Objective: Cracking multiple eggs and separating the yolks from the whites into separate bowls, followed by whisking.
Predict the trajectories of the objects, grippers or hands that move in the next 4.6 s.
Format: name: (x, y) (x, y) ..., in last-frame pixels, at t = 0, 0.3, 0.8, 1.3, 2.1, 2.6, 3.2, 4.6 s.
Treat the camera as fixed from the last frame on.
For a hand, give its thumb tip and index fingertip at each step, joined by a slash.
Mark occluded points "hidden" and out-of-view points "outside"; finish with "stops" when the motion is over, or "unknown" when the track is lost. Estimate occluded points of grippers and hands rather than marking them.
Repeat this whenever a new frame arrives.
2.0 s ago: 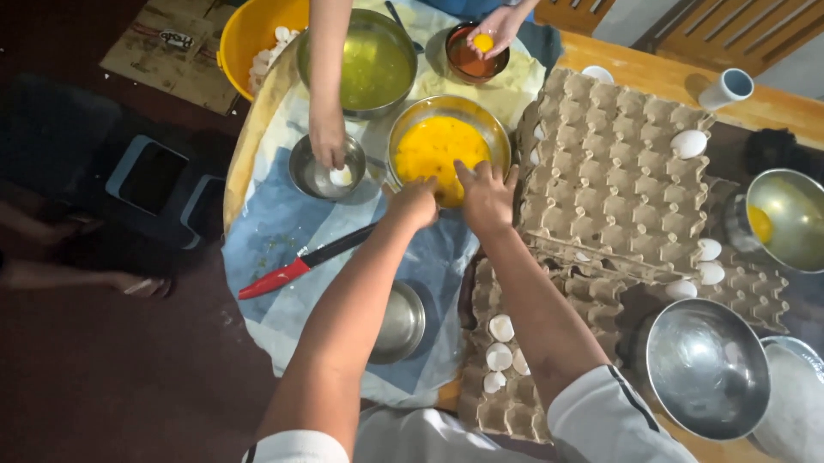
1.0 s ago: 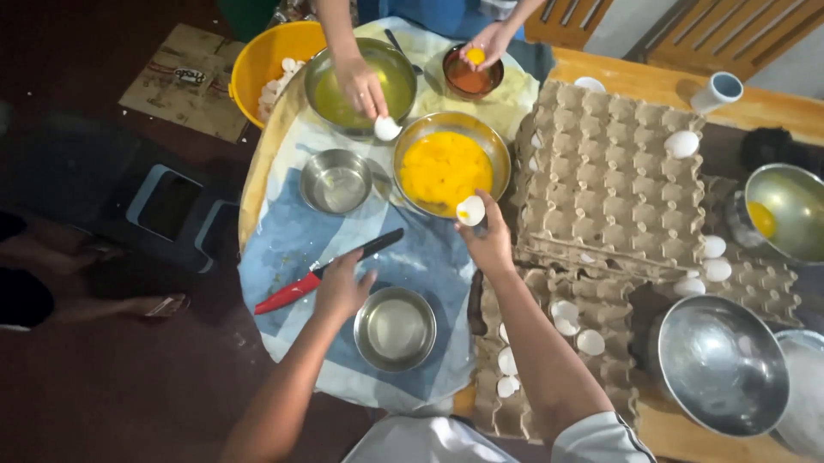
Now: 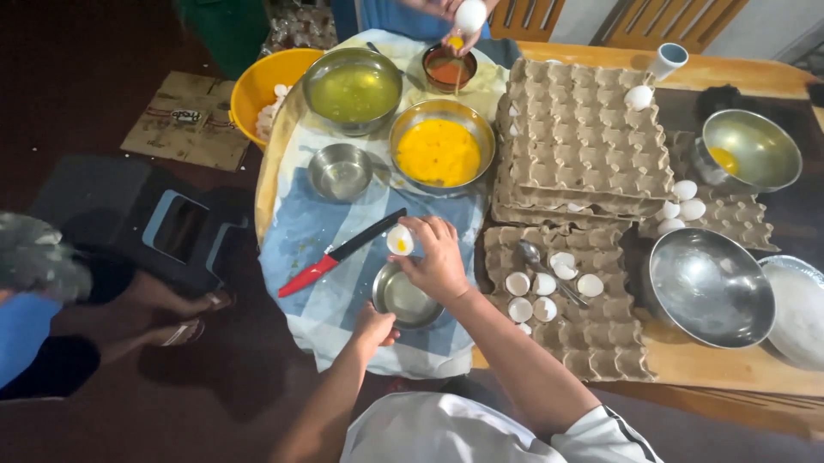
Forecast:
small steel bowl: (407, 295) (410, 291) (411, 288) (410, 283) (389, 286) (411, 280) (395, 267) (398, 273)
yolk-stained eggshell half: (400, 239) (446, 243) (545, 274) (545, 283) (559, 288) (572, 278) stops
left hand: (393, 316)/(381, 309) (392, 315)/(381, 308) (394, 311)/(384, 305) (386, 310)/(369, 301) (369, 318)/(343, 307) (385, 314)/(384, 303) (393, 303)/(389, 299) (388, 313)/(382, 310)
right hand: (390, 257)/(401, 222) (440, 259)/(452, 226) (534, 289)/(552, 256) (538, 300)/(548, 264) (543, 304)/(559, 265) (653, 213)/(684, 188) (650, 124)/(662, 103) (626, 156)/(653, 121)

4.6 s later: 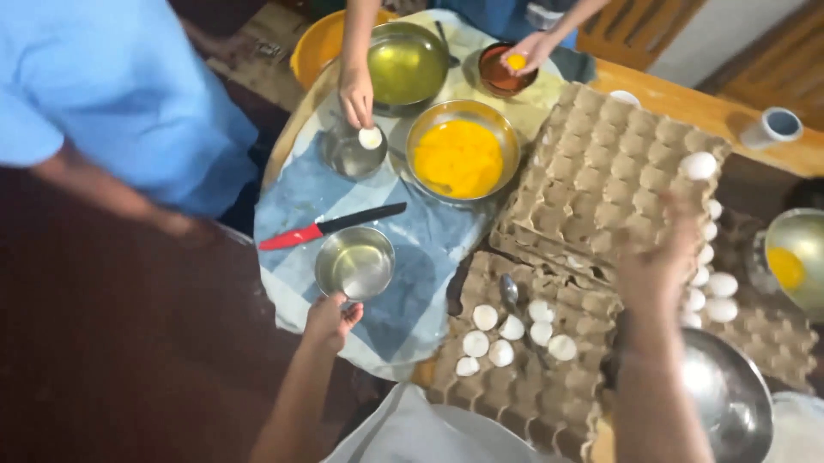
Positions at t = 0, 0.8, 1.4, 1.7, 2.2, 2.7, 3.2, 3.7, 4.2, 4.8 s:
small steel bowl: (355, 264) (329, 226) (314, 83) (342, 55) (357, 34) (371, 19) outside (351, 2) (374, 260) (375, 272)
left hand: (345, 297)/(344, 292) (306, 250)/(311, 236) (294, 116)/(292, 105) (319, 85)/(311, 73) (339, 61)/(320, 36) (349, 37)/(335, 0) (348, 14)/outside (332, 37)/(318, 4) (350, 267)/(353, 266) (603, 214)/(621, 180)
right hand: (632, 224)/(674, 195) (421, 352)/(431, 323) (437, 339)/(443, 312) (451, 334)/(458, 310) (451, 332)/(460, 310) (448, 327)/(455, 306) (449, 327)/(455, 306) (441, 348)/(447, 319) (487, 346)/(509, 323) unknown

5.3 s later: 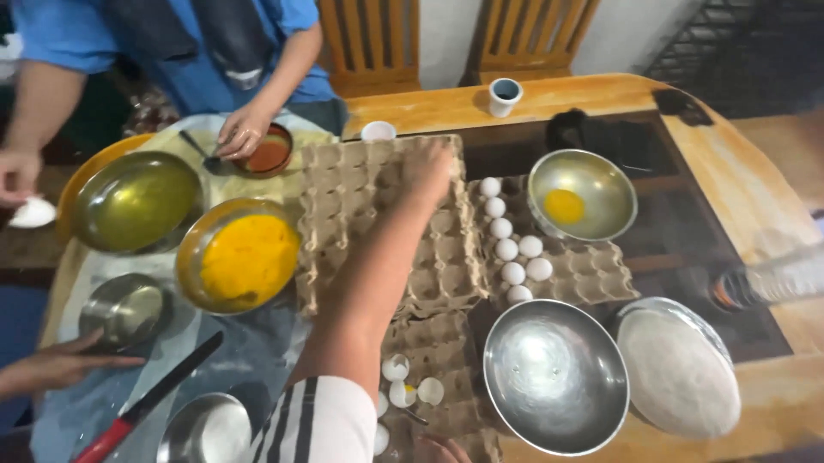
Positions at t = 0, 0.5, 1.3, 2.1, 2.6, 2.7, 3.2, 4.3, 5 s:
white egg: (436, 166) (433, 159) (209, 441) (204, 457) (204, 460) (206, 454) (201, 453) stops
metal spoon: (409, 413) (409, 413) (378, 381) (253, 446) (225, 459) (225, 454) (247, 442) hidden (347, 400)
left hand: (446, 166)/(450, 157) (438, 176)/(429, 146) (205, 440)/(209, 423) outside/(206, 435) outside/(207, 435) outside/(213, 433) outside/(204, 431) (187, 450)/(210, 431) (188, 453)/(202, 424)

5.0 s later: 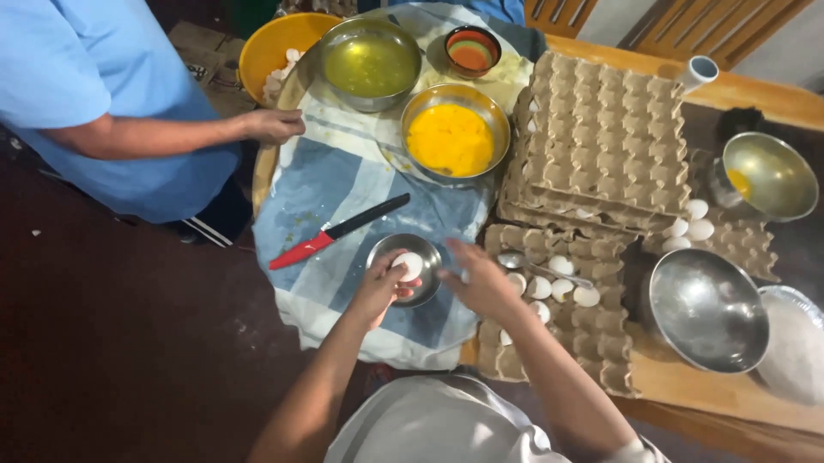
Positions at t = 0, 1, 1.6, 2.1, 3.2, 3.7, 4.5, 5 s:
white eggshell half: hidden hidden hidden hidden (438, 255) (448, 261) (560, 313) (560, 313)
left hand: (406, 263)/(404, 251) (405, 265)/(413, 248) (403, 265)/(412, 251) (400, 259)/(409, 250) (399, 253)/(408, 244) (398, 251)/(409, 243) (404, 253)/(410, 247) (397, 248)/(412, 245)
right hand: (440, 272)/(448, 240) (408, 268)/(410, 250) (411, 272)/(412, 252) (417, 270)/(415, 248) (443, 258)/(437, 236) (458, 261)/(445, 243) (421, 281)/(421, 238) (402, 273)/(404, 247)

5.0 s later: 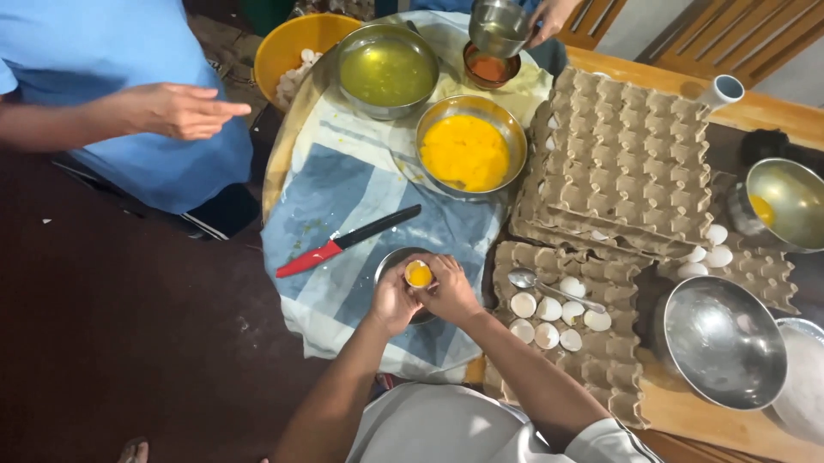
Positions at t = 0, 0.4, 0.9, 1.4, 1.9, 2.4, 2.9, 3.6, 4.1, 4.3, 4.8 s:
left hand: (407, 263)/(421, 260) (399, 275)/(407, 260) (404, 285)/(410, 272) (409, 285)/(413, 270) (412, 278)/(409, 276) (364, 271)/(364, 273) (346, 287)/(340, 261) (400, 256)/(416, 257) (419, 260)/(421, 263) stops
right hand: (411, 289)/(414, 263) (414, 287)/(419, 258) (416, 290)/(419, 258) (416, 289)/(423, 258) (420, 287)/(425, 260) (426, 288)/(431, 259) (426, 291)/(431, 260) (424, 292)/(425, 262) (427, 298)/(426, 262) (428, 303)/(427, 266) (432, 305)/(428, 270)

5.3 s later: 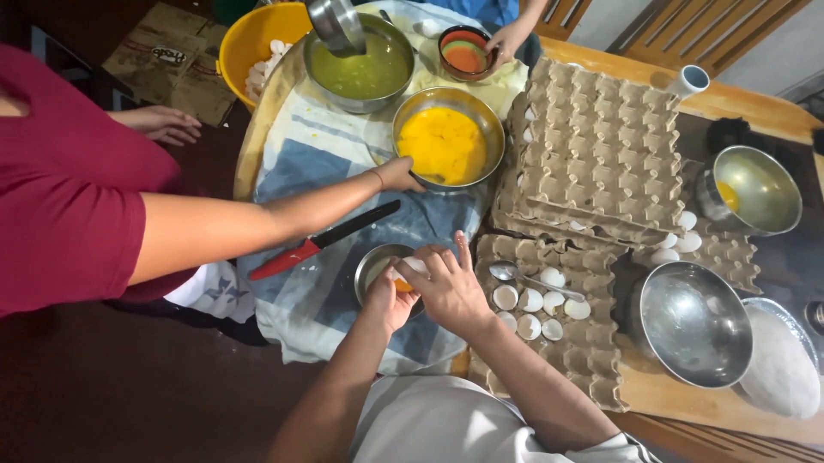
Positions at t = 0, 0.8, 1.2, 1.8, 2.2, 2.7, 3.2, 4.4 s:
white egg: (412, 268) (418, 257) (439, 261) (504, 293) (544, 313) (544, 313) (544, 313) hidden
left hand: (395, 256)/(409, 256) (390, 258)/(401, 262) (383, 258)/(394, 260) (383, 246)/(394, 248) (394, 240)/(408, 245) (401, 243)/(414, 245) (408, 229)/(420, 238) (342, 111)/(340, 140)
right hand: (412, 280)/(399, 263) (423, 265)/(412, 242) (436, 270)/(436, 244) (545, 317)/(550, 284) (441, 245)/(420, 251) (412, 243)/(395, 254) (410, 240)/(397, 250) (353, 144)/(353, 144)

